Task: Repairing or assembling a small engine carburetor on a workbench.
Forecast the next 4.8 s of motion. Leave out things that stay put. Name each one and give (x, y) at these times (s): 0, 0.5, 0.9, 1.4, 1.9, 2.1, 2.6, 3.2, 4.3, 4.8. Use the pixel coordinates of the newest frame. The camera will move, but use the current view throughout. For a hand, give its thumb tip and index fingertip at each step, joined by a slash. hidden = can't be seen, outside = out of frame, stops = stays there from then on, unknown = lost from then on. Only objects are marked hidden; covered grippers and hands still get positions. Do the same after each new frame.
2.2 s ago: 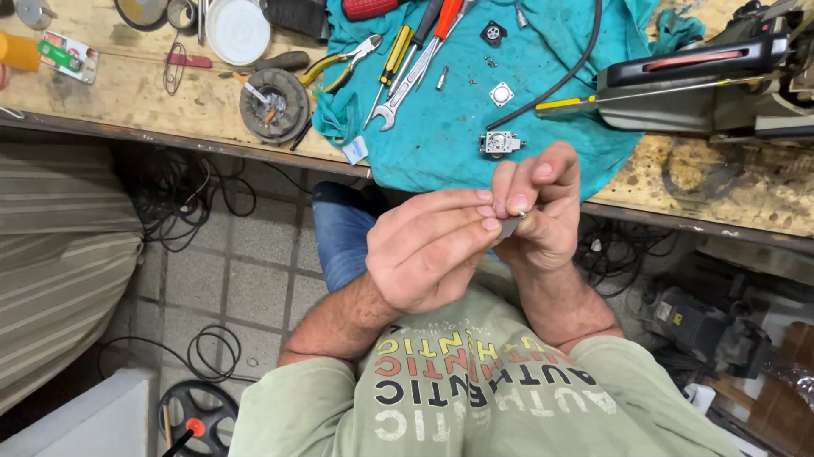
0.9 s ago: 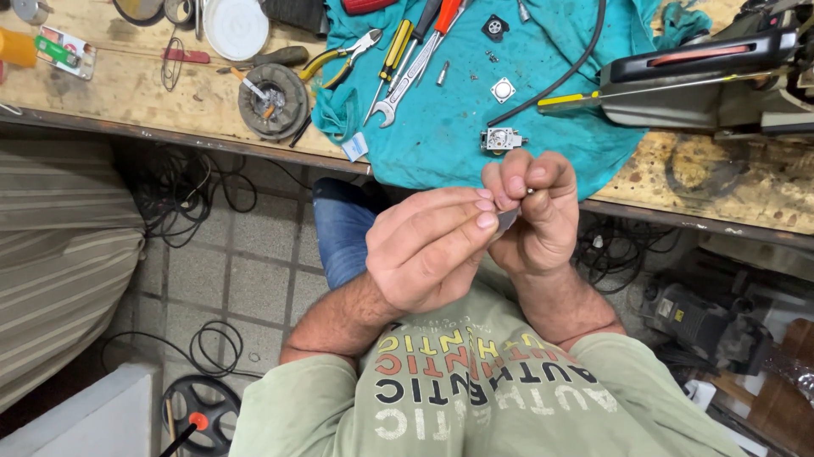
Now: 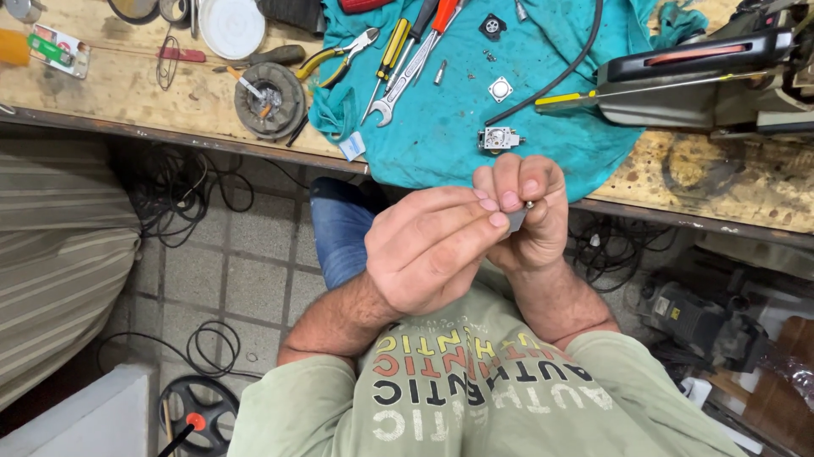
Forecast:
small grey sandpaper strip: (515, 221) (513, 207) (456, 151) (416, 110) (419, 105) (415, 102) (411, 110) stops
tiny metal needle valve: (529, 204) (524, 194) (594, 90) hidden hidden hidden (518, 102) (506, 106) (519, 111) (498, 105)
left hand: (494, 228)/(504, 221) (493, 219)/(502, 214) (418, 110)/(411, 97) (412, 121)/(406, 110) (410, 119)/(401, 98) (409, 108)/(397, 88) (500, 116)/(507, 99) (462, 95)/(461, 89) (474, 137)/(438, 153) (486, 118)/(493, 103)
right hand: (536, 216)/(532, 200) (531, 203)/(527, 188) (598, 94)/(611, 79) (552, 154)/(562, 136) (637, 422)/(633, 449) (702, 447)/outside (524, 110)/(544, 85) (514, 111)/(542, 78) (524, 121)/(555, 84) (503, 116)/(521, 79)

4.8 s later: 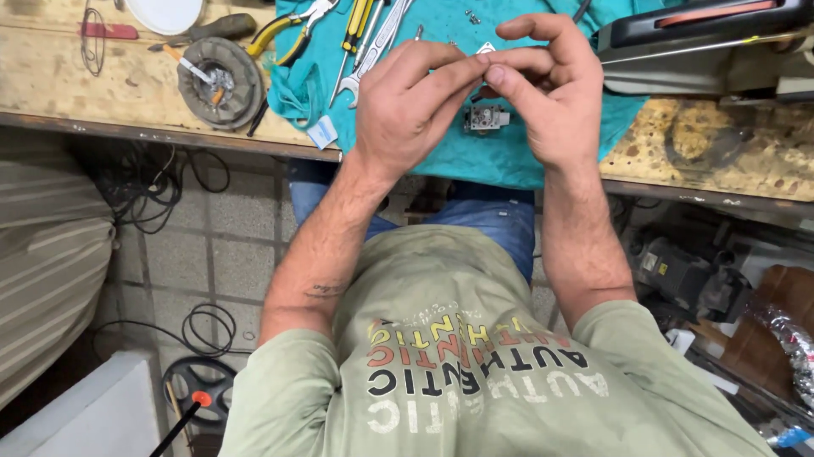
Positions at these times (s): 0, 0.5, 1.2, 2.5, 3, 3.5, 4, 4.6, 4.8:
tiny metal needle valve: (488, 63) (470, 76) hidden hidden hidden hidden hidden hidden hidden
left hand: (475, 81)/(483, 62) (465, 81)/(463, 67) (444, 114)/(439, 106) (450, 39)/(445, 29) (447, 35)/(439, 26) (449, 37)/(438, 31) (448, 31)/(448, 20) (462, 55)/(457, 45) (496, 84)/(492, 76)
right hand: (494, 75)/(514, 30) (476, 88)/(488, 39) (519, 96)/(531, 77) (529, 95)/(541, 87) (527, 96)/(539, 85) (527, 95)/(540, 85) (526, 93)/(536, 83) (518, 96)/(526, 84) (517, 102)/(523, 85)

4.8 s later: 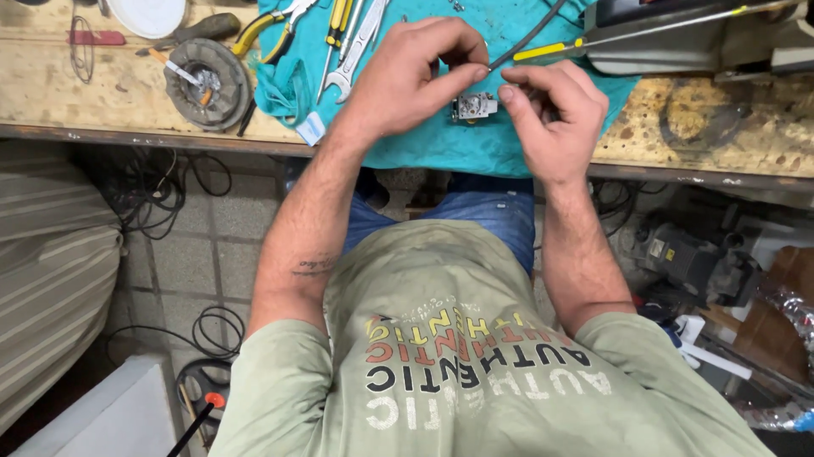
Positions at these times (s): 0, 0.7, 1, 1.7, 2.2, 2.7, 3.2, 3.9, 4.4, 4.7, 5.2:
small silver carburetor body: (474, 107) (474, 107) (474, 107) (474, 107) (475, 103) (476, 102) (477, 102) (481, 103) (486, 102) stops
left hand: (478, 76)/(474, 68) (475, 93)/(483, 86) (474, 93)/(479, 90) (469, 84)/(473, 78) (471, 91)/(475, 83) (473, 92)/(476, 84) (473, 91)/(477, 83) (474, 91)/(478, 85) (475, 90)/(481, 84) (473, 91)/(475, 87) (472, 93)/(472, 87)
right hand: (503, 94)/(507, 76) (497, 95)/(504, 87) (497, 96)/(504, 89) (494, 93)/(501, 86) (489, 104)/(494, 97) (485, 108)/(488, 101) (485, 106)/(490, 99) (486, 114)/(491, 101) (463, 127)/(503, 82) stops

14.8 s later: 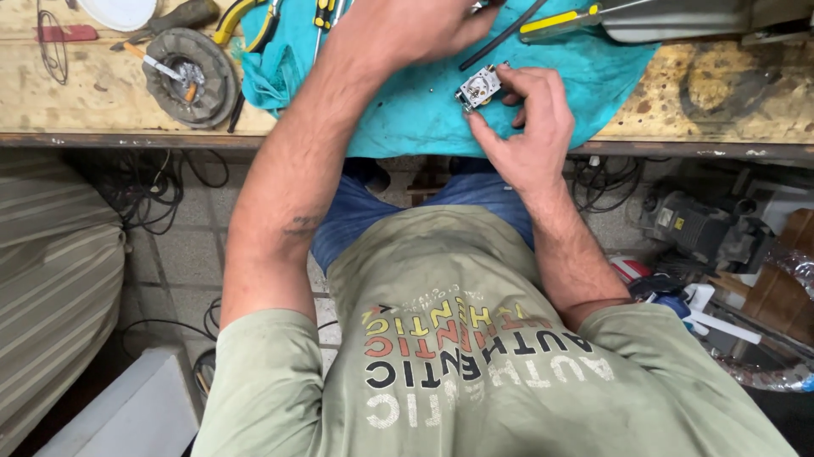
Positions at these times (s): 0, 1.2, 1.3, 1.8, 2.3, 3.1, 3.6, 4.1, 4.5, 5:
right hand: (476, 115)/(503, 70) (462, 116)/(498, 67) (463, 117)/(499, 65) (482, 119)/(492, 59) (492, 114)/(483, 69) (478, 117)/(483, 96) (473, 114)/(475, 96) (465, 103)/(469, 91) (467, 99)/(470, 88) (472, 84)/(478, 71)

